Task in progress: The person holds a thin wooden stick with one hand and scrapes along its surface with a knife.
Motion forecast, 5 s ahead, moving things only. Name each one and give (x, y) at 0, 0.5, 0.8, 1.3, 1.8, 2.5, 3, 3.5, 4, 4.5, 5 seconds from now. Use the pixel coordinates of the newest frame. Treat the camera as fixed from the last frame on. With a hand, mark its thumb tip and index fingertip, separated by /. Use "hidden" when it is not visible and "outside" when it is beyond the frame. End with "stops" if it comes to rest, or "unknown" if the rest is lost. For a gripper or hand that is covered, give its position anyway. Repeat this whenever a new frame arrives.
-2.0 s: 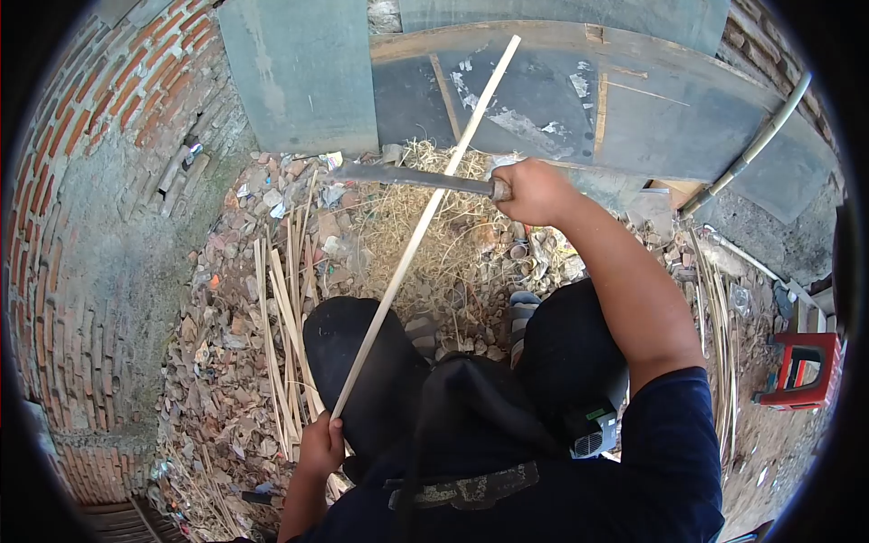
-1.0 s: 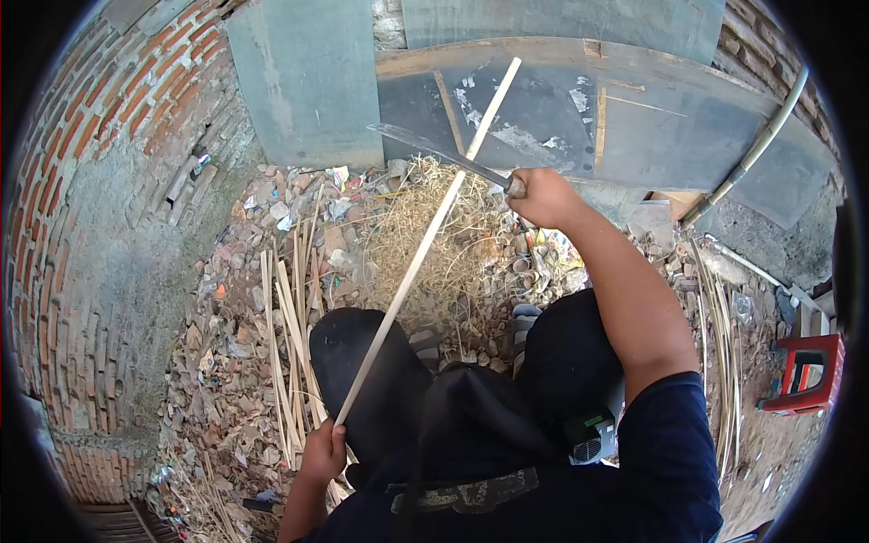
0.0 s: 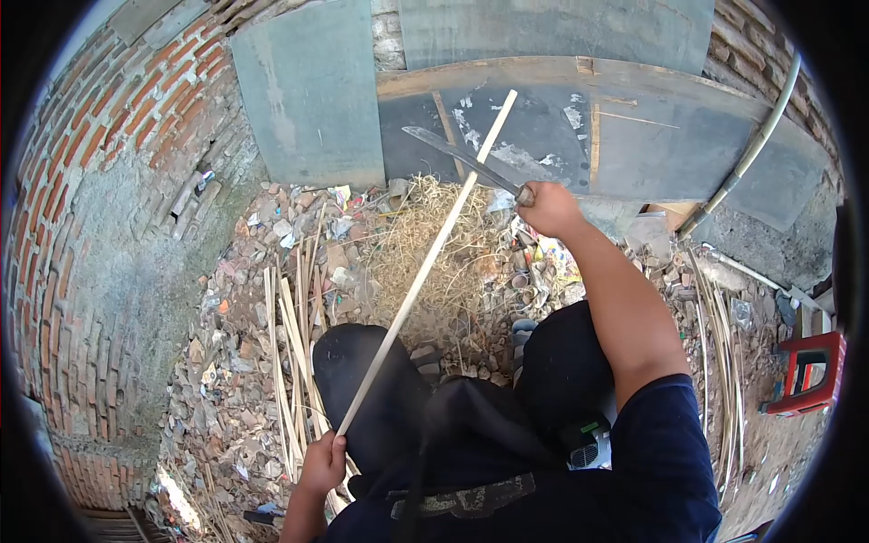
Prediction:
thin bamboo stick: (425, 270) (426, 276) (426, 274) (435, 276) (437, 280) (435, 276) (444, 291) (450, 288) (448, 282) (437, 281) (435, 277)
long knife with wooden handle: (468, 160) (475, 174) (437, 221) (473, 165) (508, 146) (490, 167) (476, 190) (482, 180) (482, 166) (468, 189) (451, 214)
left hand: (342, 437)/(338, 450) (340, 440)/(331, 449) (349, 439)/(334, 446) (348, 438)/(331, 442) (343, 437)/(330, 441) (345, 449)/(338, 456) (344, 462)/(339, 471) (344, 460)/(341, 466) (348, 453)/(340, 460) (352, 443)/(343, 454) (346, 433)/(337, 442)
right hand: (520, 208)/(525, 196) (535, 209)/(539, 194) (512, 236)/(512, 219) (538, 206)/(537, 190) (546, 196)/(554, 189) (549, 210)/(549, 195) (546, 216)/(543, 201) (546, 218)/(545, 204) (538, 214)/(542, 200) (532, 223)/(531, 209) (525, 232)/(522, 218)

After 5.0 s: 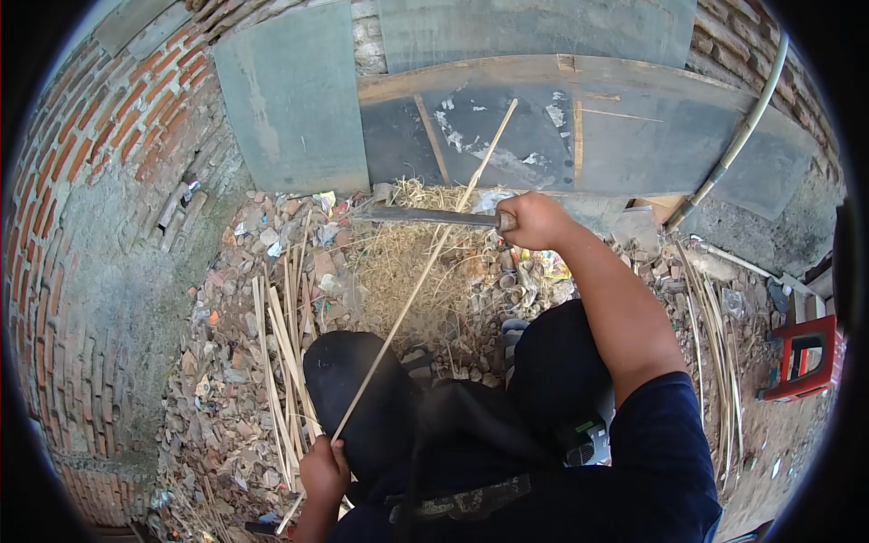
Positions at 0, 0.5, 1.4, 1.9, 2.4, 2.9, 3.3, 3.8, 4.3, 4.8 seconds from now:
thin bamboo stick: (421, 281) (414, 286) (428, 297) (429, 292) (433, 293) (432, 289) (427, 286) (419, 272) (414, 286) (417, 285)
long knife with wooden handle: (434, 217) (445, 190) (457, 194) (460, 184) (463, 182) (473, 172) (480, 158) (427, 217) (423, 235) (422, 237)
right hand: (509, 233)/(506, 219) (501, 231)/(504, 224) (518, 229)/(516, 220) (525, 219)/(525, 208) (524, 218)/(525, 205) (532, 211)/(533, 201) (523, 209)/(526, 202) (507, 232)/(503, 218) (504, 235)/(499, 224) (499, 241)/(494, 232)

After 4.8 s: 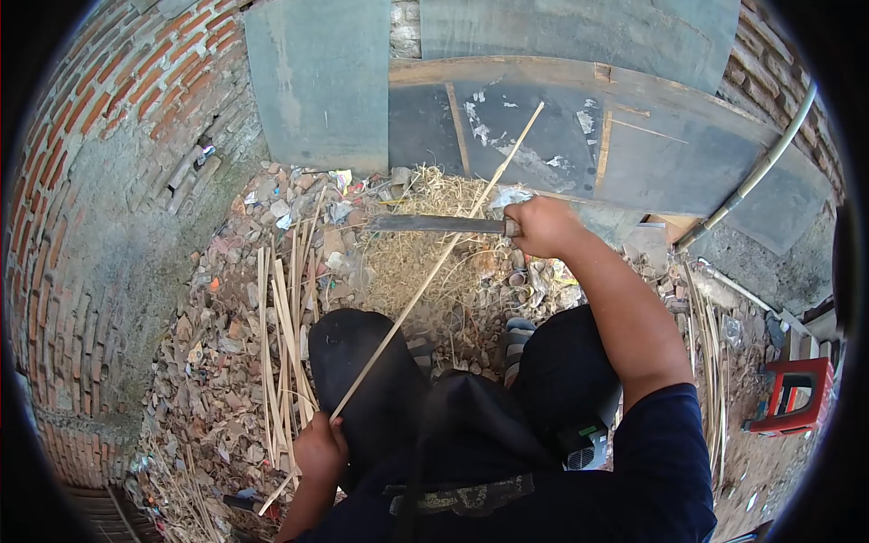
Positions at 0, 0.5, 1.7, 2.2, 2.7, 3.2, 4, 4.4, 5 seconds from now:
thin bamboo stick: (433, 271) (434, 281) (439, 282) (437, 283) (440, 279) (446, 272) (445, 283) (447, 276) (444, 289)
long knife with wooden handle: (445, 224) (450, 221) (459, 215) (453, 217) (450, 208) (448, 213) (501, 167) (492, 173) (496, 188)
right hand: (522, 237)/(518, 227) (516, 249)/(520, 237) (523, 237)/(521, 230) (521, 240)/(520, 230) (522, 237)/(519, 228) (523, 236)/(522, 226) (549, 215)/(550, 206) (549, 221)/(549, 213) (555, 225)/(551, 214)

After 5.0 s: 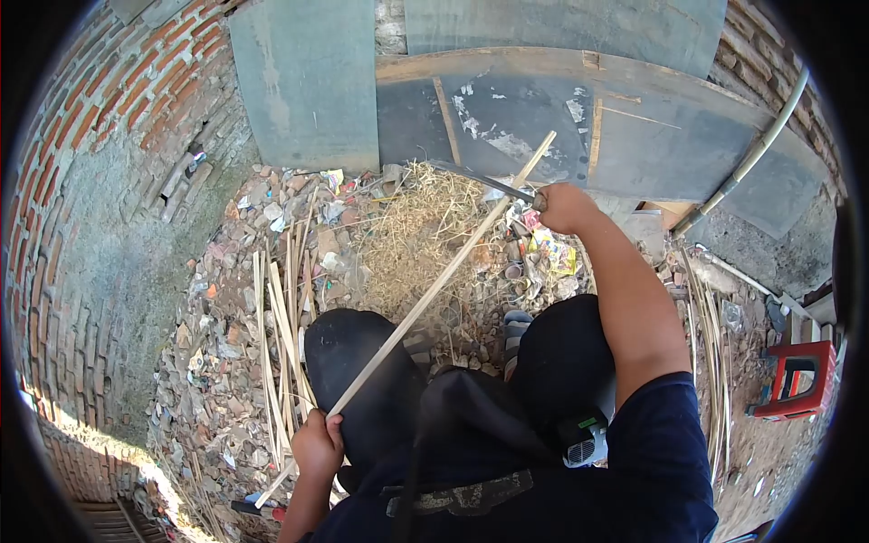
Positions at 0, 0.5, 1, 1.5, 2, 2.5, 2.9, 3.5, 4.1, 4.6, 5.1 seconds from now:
thin bamboo stick: (439, 285) (439, 278) (440, 287) (448, 272) (425, 242) (444, 196) (451, 206) (432, 223) (437, 231) (433, 233) (441, 229)
long knife with wooden handle: (486, 181) (490, 159) (504, 166) (487, 156) (493, 139) (492, 140) (491, 145) (435, 200) (413, 227) (408, 246) (411, 223)
left hand: (337, 415)/(325, 421) (339, 415)/(327, 422) (339, 413)/(326, 420) (334, 423)/(323, 434) (332, 427)/(328, 440) (353, 354)/(348, 352) (366, 355)/(358, 344) (331, 413)/(322, 418) stops
right hand: (548, 216)/(544, 205) (541, 210)/(541, 202) (545, 211)/(548, 203) (544, 203)/(546, 192) (546, 194)/(550, 180) (542, 189)/(554, 184) (543, 197)/(547, 183) (515, 224)/(513, 208) (499, 243)/(496, 231) (498, 247)/(494, 238) (500, 234)/(497, 219)

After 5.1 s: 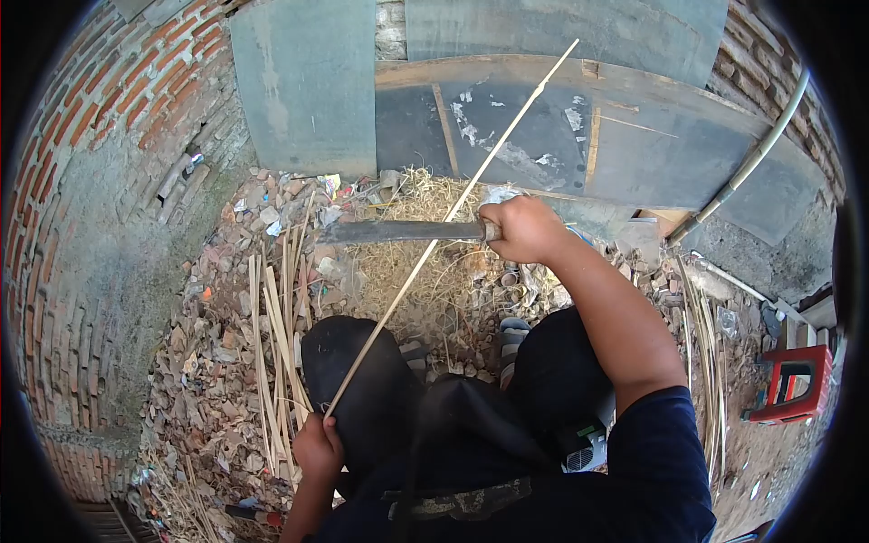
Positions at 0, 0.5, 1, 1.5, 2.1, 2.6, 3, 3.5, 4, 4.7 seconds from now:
thin bamboo stick: (439, 236) (431, 237) (434, 241) (440, 243) (446, 245) (450, 246) (452, 251) (447, 240) (445, 247) (442, 257)
long knife with wooden handle: (410, 231) (402, 242) (406, 249) (408, 242) (414, 233) (419, 240) (423, 237) (421, 222) (412, 239) (449, 188)
left hand: (329, 416)/(325, 425) (325, 418)/(321, 426) (326, 418)/(321, 428) (327, 417)/(320, 428) (326, 415)/(319, 425) (319, 434)/(315, 442) (321, 433)/(318, 442) (323, 429)/(318, 441) (322, 427)/(316, 435) (320, 429)/(312, 436)
right hand: (498, 242)/(495, 227) (492, 248)/(490, 235) (499, 243)/(495, 233) (498, 243)/(497, 233) (504, 237)/(501, 227) (508, 238)/(506, 226) (510, 237)/(510, 224) (507, 230)/(510, 220) (507, 239)/(504, 228) (522, 219)/(522, 212)

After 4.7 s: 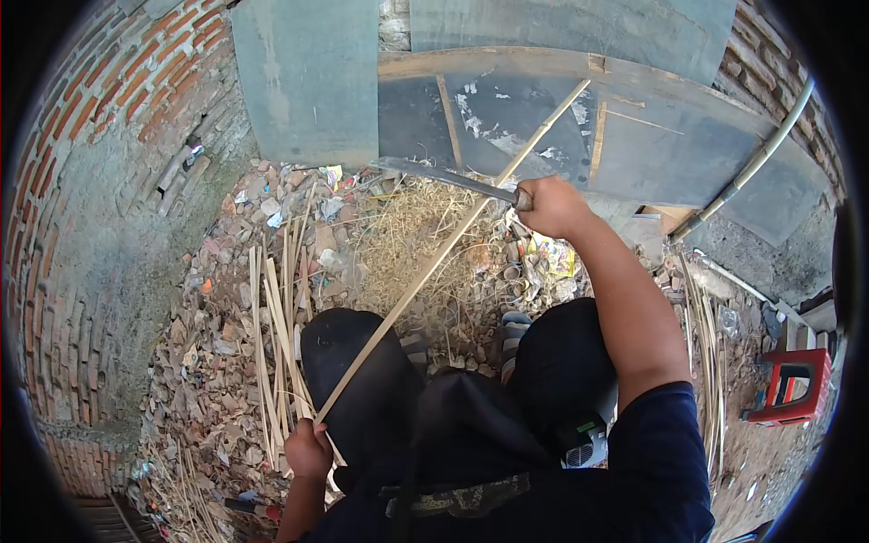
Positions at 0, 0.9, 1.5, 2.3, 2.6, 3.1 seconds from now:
thin bamboo stick: (445, 250) (448, 237) (446, 228) (449, 244) (437, 230) (429, 231)
long knife with wooden handle: (454, 179) (426, 219) (416, 226) (412, 227) (414, 209) (410, 217)
right hand: (527, 212)/(527, 206) (510, 220)/(516, 203) (510, 236)/(510, 221) (503, 237)/(502, 223) stops

